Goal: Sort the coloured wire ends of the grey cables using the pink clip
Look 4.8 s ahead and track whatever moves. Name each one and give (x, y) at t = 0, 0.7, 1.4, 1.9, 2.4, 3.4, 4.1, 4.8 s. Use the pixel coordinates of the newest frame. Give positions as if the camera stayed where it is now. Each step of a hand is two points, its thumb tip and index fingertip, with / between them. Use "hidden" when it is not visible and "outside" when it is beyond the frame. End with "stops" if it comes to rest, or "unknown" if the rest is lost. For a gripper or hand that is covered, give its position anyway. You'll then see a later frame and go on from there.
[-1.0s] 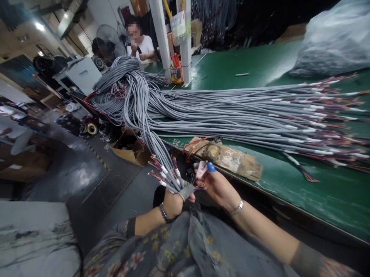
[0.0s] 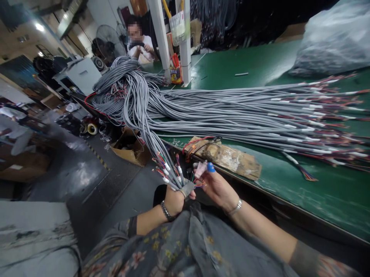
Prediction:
bunch of grey cables with coloured wire ends: (175, 178) (186, 186) (179, 185) (171, 179) (178, 183) (173, 179) (171, 177) (171, 177)
left hand: (195, 181)/(193, 194) (209, 200)/(197, 201) (199, 192)/(193, 201) (188, 183)/(188, 195) (196, 188)/(191, 200) (191, 185)/(190, 197) (188, 182)/(188, 192) (189, 184)/(187, 192)
right hand: (207, 162)/(197, 168) (195, 192)/(197, 194) (190, 187)/(193, 190) (191, 184)/(194, 188) (194, 179)/(197, 184) (192, 186)/(194, 189) (191, 184)/(195, 188) (201, 173)/(202, 178)

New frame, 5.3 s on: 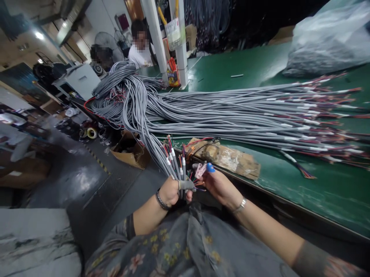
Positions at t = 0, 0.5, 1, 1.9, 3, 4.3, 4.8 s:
bunch of grey cables with coloured wire ends: (176, 171) (177, 173) (176, 177) (175, 180) (175, 178) (174, 181) (176, 182)
left hand: (194, 184)/(191, 188) (196, 186)/(192, 191) (196, 183)/(194, 192) (193, 186)/(193, 197) (193, 183)/(193, 194) (192, 184)/(194, 198) (195, 188)/(193, 200)
right hand: (207, 163)/(198, 172) (210, 162)/(199, 172) (207, 165)/(198, 171) (208, 161)/(198, 170) (209, 163)/(196, 169) (194, 183)/(198, 187) (198, 184)/(195, 185)

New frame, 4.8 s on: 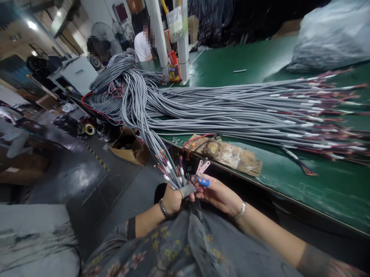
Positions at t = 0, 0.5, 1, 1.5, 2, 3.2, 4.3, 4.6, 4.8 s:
bunch of grey cables with coloured wire ends: (176, 179) (176, 179) (177, 179) (174, 175) (177, 175) (177, 175) (183, 184) (178, 179) (181, 183)
left hand: (195, 185)/(194, 196) (196, 186)/(193, 196) (197, 185)/(193, 195) (194, 181)/(193, 189) (198, 180)/(195, 190) (196, 179)/(195, 189) (204, 191)/(196, 198) (198, 183)/(195, 193) (202, 189)/(197, 199)
right hand: (199, 181)/(196, 182) (195, 180)/(193, 182) (197, 179)/(198, 184) (210, 163)/(200, 171) (207, 160)/(198, 165) (207, 159)/(199, 166) (196, 186)/(196, 187) (198, 183)/(198, 185) (193, 182)/(196, 186)

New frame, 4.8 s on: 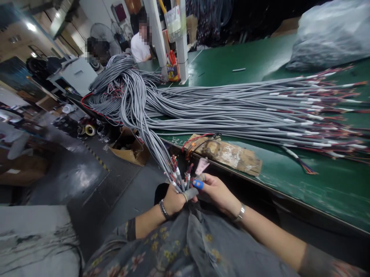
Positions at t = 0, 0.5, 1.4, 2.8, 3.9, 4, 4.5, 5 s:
bunch of grey cables with coloured wire ends: (181, 183) (174, 178) (175, 178) (175, 174) (179, 174) (178, 174) (175, 174) (173, 173)
left hand: (202, 189)/(197, 199) (195, 183)/(193, 190) (192, 183)/(191, 192) (196, 181)/(193, 187) (199, 180)/(195, 187) (199, 180)/(195, 188) (195, 179)/(193, 185) (194, 178)/(192, 182)
right hand: (193, 182)/(196, 186) (194, 182)/(194, 183) (194, 178)/(199, 183) (205, 163)/(199, 168) (206, 159)/(194, 164) (206, 158)/(195, 164) (205, 164)/(199, 166) (205, 163)/(205, 171)

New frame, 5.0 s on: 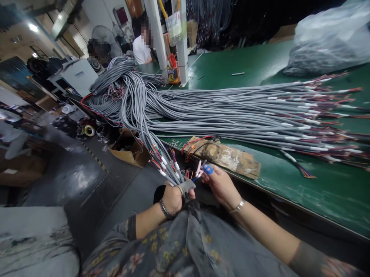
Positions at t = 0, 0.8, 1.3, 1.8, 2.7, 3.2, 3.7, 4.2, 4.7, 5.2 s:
bunch of grey cables with coloured wire ends: (173, 175) (174, 176) (171, 178) (172, 176) (170, 179) (174, 179) (189, 198) (191, 216) (164, 197) (176, 185)
left hand: (194, 180)/(191, 184) (194, 181)/(191, 187) (192, 181)/(189, 185) (193, 179)/(190, 183) (189, 184)/(188, 189) (193, 185)/(191, 188) (206, 209)/(202, 208) (201, 222)/(195, 219) (168, 197)/(176, 193) (197, 191)/(198, 195)
right hand: (204, 165)/(204, 173) (207, 160)/(197, 166) (204, 165)/(198, 170) (205, 163)/(197, 168) (210, 164)/(199, 169) (214, 174)/(204, 179) (208, 207)/(203, 201) (202, 223)/(197, 222) (195, 212)/(193, 212) (190, 206)/(193, 206)

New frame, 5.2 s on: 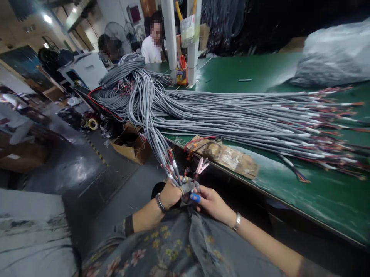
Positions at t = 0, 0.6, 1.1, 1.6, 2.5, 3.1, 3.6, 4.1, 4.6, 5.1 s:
bunch of grey cables with coloured wire ends: (176, 178) (180, 180) (174, 176) (178, 176) (178, 179) (179, 168) (180, 170) (176, 171) (179, 171) (180, 171)
left hand: (197, 184)/(196, 190) (200, 191)/(191, 195) (190, 181)/(188, 192) (195, 184)/(188, 191) (197, 192)/(187, 197) (200, 180)/(193, 185) (199, 184)/(193, 189) (196, 182)/(191, 189) stops
right hand: (188, 198)/(191, 199) (189, 184)/(193, 186) (191, 183)/(194, 186) (195, 180)/(194, 181) (199, 173)/(202, 178) (209, 160)/(197, 172) (208, 158)/(198, 166) (206, 161)/(200, 166) stops

